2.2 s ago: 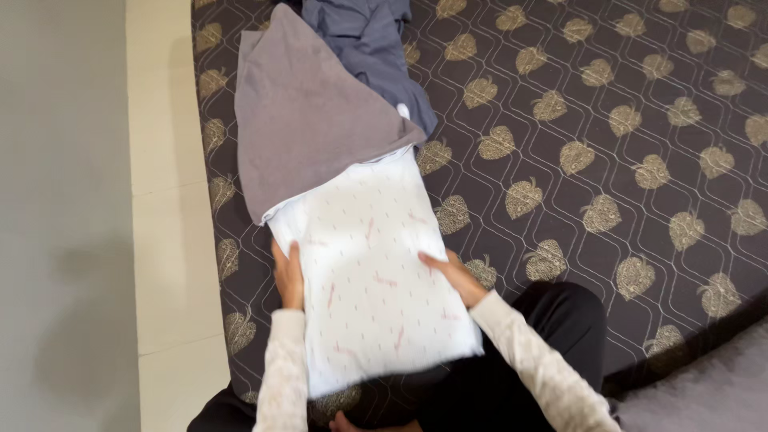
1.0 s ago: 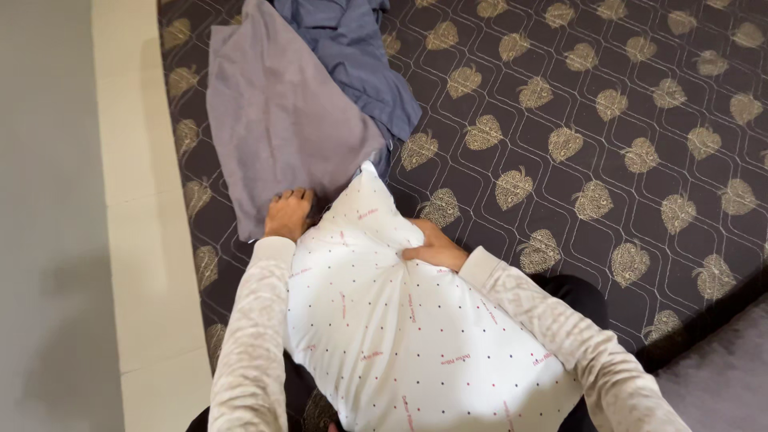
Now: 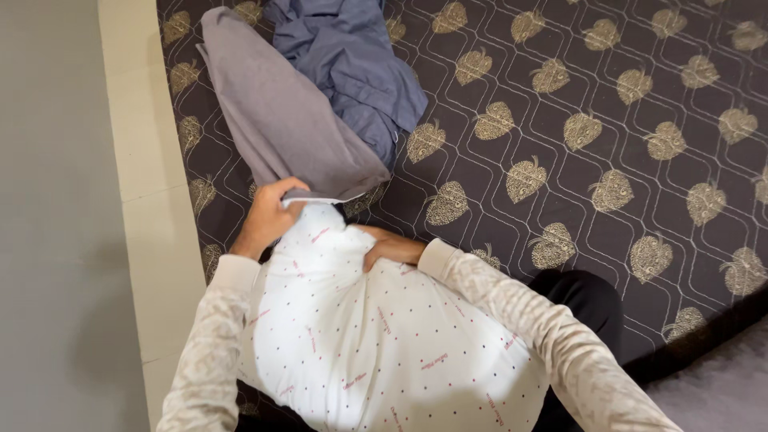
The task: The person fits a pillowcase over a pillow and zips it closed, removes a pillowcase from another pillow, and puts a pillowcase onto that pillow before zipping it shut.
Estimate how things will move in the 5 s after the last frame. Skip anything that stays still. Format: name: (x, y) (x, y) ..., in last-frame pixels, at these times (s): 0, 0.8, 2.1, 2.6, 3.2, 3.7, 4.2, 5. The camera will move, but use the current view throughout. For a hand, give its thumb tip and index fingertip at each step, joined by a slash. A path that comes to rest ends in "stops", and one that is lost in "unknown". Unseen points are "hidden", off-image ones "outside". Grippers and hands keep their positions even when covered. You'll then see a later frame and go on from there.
white dotted pillow: (384, 342) (364, 321) (358, 325) (364, 324) (388, 308) (381, 319) (382, 324) (385, 315)
mauve-grey pillowcase: (288, 120) (242, 140) (267, 163) (260, 161) (281, 139) (277, 157) (291, 171) (320, 170)
left hand: (302, 201)/(308, 194) (292, 202)/(290, 183) (213, 281)/(195, 265) (220, 277)/(209, 260) (272, 207)/(267, 191) (275, 235)/(269, 225) (269, 277)/(254, 273) (288, 256)/(253, 236)
right hand: (363, 270)/(343, 232) (336, 235)/(333, 201) (341, 218)/(328, 196) (340, 199)/(323, 184) (326, 238)/(323, 197) (303, 240)/(300, 211) (309, 278)/(302, 263) (429, 214)/(431, 207)

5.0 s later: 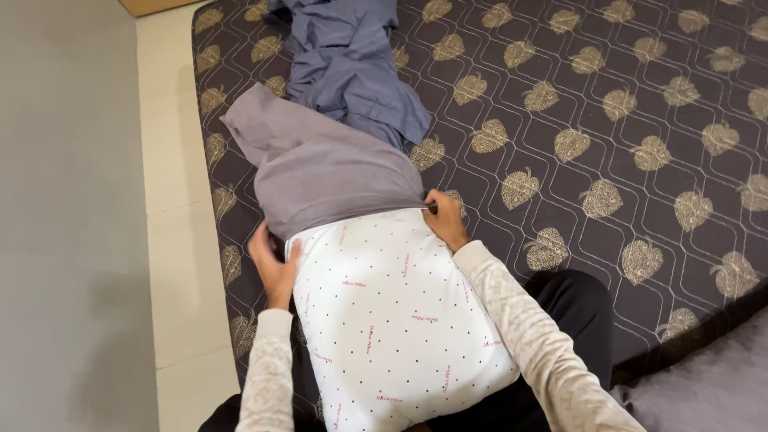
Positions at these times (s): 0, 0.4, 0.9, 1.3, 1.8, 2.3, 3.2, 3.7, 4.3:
white dotted pillow: (384, 300) (367, 259) (393, 323) (389, 319) (379, 270) (384, 286) (364, 277) (374, 270) (380, 268)
mauve-grey pillowcase: (326, 168) (314, 97) (367, 159) (361, 156) (333, 153) (331, 159) (315, 170) (320, 169) (319, 178)
left hand: (296, 242)/(266, 223) (322, 164)/(323, 134) (426, 240)/(428, 218) (308, 234)/(290, 223) (273, 235)/(266, 229) (349, 202)/(353, 189) (267, 254)/(261, 240) (283, 263)/(274, 253) (287, 274)/(288, 267)
right hand: (427, 209)/(428, 203) (387, 228)/(381, 224) (415, 337)/(411, 334) (475, 274)/(475, 253) (432, 201)/(437, 182) (377, 232)/(381, 198) (366, 207)/(379, 205) (309, 295)/(305, 248) (345, 314)/(329, 286)

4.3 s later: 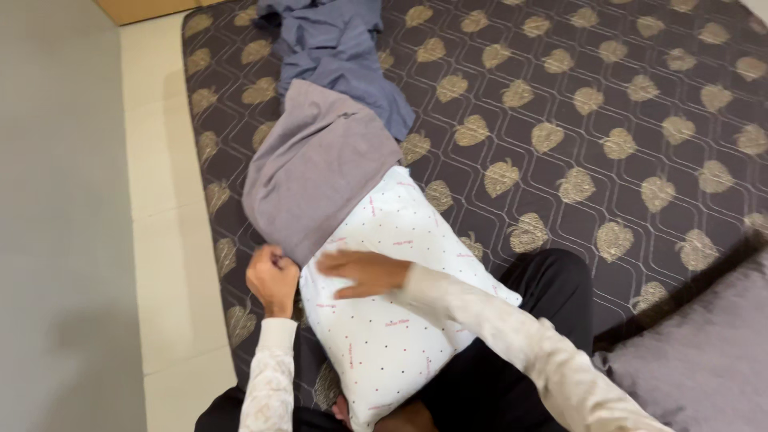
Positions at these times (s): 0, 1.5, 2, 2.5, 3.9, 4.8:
white dotted pillow: (372, 252) (359, 261) (364, 233) (370, 252) (377, 250) (378, 212)
mauve-grey pillowcase: (314, 166) (331, 157) (310, 136) (316, 159) (301, 171) (326, 90)
left hand: (282, 258)/(283, 252) (287, 251)/(285, 228) (442, 211)/(446, 199) (355, 198)/(352, 186) (306, 287)/(292, 276) (471, 237)/(475, 211)
right hand: (338, 295)/(323, 268) (400, 222)/(404, 199) (365, 318)/(361, 303) (407, 270)/(399, 267) (321, 270)/(320, 253) (401, 311)/(399, 284)

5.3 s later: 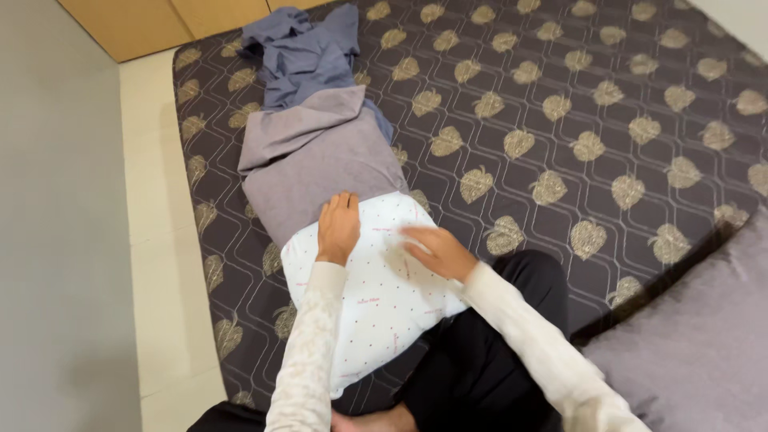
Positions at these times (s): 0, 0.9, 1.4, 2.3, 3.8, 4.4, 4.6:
white dotted pillow: (366, 252) (360, 264) (368, 262) (359, 244) (370, 284) (366, 275) (369, 272)
mauve-grey pillowcase: (318, 166) (330, 165) (314, 173) (268, 134) (318, 194) (322, 182) (322, 182)
left hand: (353, 215)/(355, 198) (297, 240)/(299, 235) (306, 287)/(298, 276) (406, 225)/(413, 208) (299, 300)/(291, 296) (301, 283)/(295, 274) (291, 281)/(291, 274)
right hand: (408, 254)/(402, 242) (360, 242)/(366, 229) (331, 240)/(333, 220) (399, 266)/(396, 264) (357, 291)/(364, 267) (348, 251)/(349, 238) (329, 288)/(343, 266)

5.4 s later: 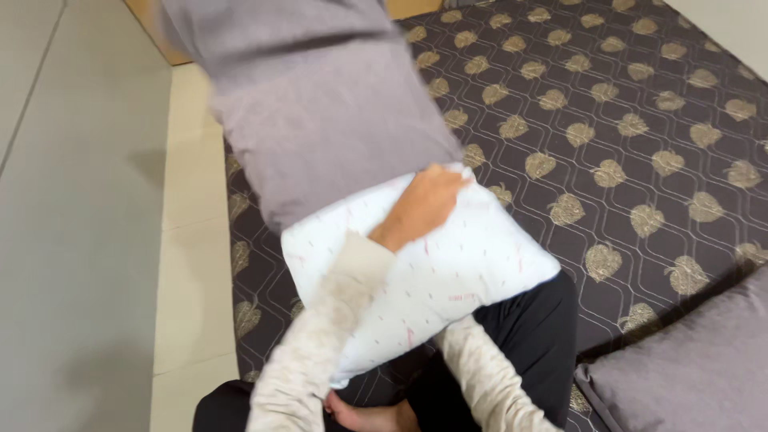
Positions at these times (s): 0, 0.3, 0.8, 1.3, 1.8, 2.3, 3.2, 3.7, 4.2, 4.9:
white dotted pillow: (390, 228) (380, 272) (382, 275) (377, 287) (378, 279) (355, 274) (389, 266) (395, 284) (389, 285) (392, 273)
mauve-grey pillowcase: (318, 102) (349, 188) (340, 191) (340, 196) (331, 202) (321, 186) (335, 189) (347, 195) (333, 203) (328, 196)
left hand: (446, 198)/(466, 184) (420, 251)/(430, 240) (381, 235)/(378, 234) (347, 268)/(349, 263) (316, 316)/(305, 298) (312, 258)/(319, 242) (367, 246)/(365, 237) (398, 284)/(401, 277) (316, 304)/(307, 292) (328, 299)/(320, 283)
right hand: (400, 281)/(406, 276) (414, 322)/(417, 317) (399, 281)/(397, 257) (381, 263)/(391, 249) (338, 269)/(342, 249) (372, 256)/(371, 245) (490, 228)/(486, 221) (387, 263)/(387, 238) (338, 308)/(348, 275) (347, 268)/(353, 248)

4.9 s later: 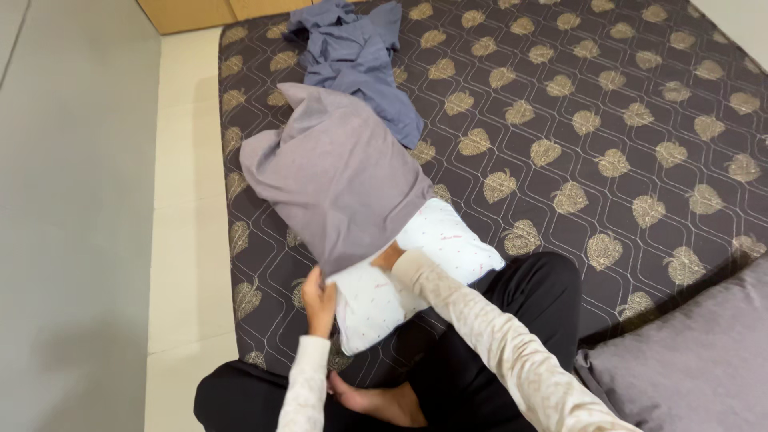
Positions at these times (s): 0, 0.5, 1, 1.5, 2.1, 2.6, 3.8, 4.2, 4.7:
white dotted pillow: (396, 258) (406, 228) (397, 258) (386, 260) (396, 266) (412, 260) (407, 278) (406, 291) (411, 272)
mauve-grey pillowcase: (336, 178) (307, 109) (335, 168) (348, 163) (337, 176) (342, 181) (321, 200) (333, 207) (351, 197)
left hand: (332, 280)/(325, 265) (454, 215)/(460, 187) (386, 229)/(385, 223) (421, 257)/(423, 255) (325, 294)/(318, 285) (345, 297)/(333, 289) (398, 249)/(395, 250) (382, 310)/(353, 290) (351, 277)/(344, 269)
right hand: (351, 251)/(357, 232) (410, 241)/(415, 232) (456, 257)/(461, 232) (410, 249)/(414, 244) (350, 299)/(358, 256) (381, 298)/(374, 254) (434, 242)/(438, 229) (459, 232)/(457, 223) (480, 222)/(484, 215)

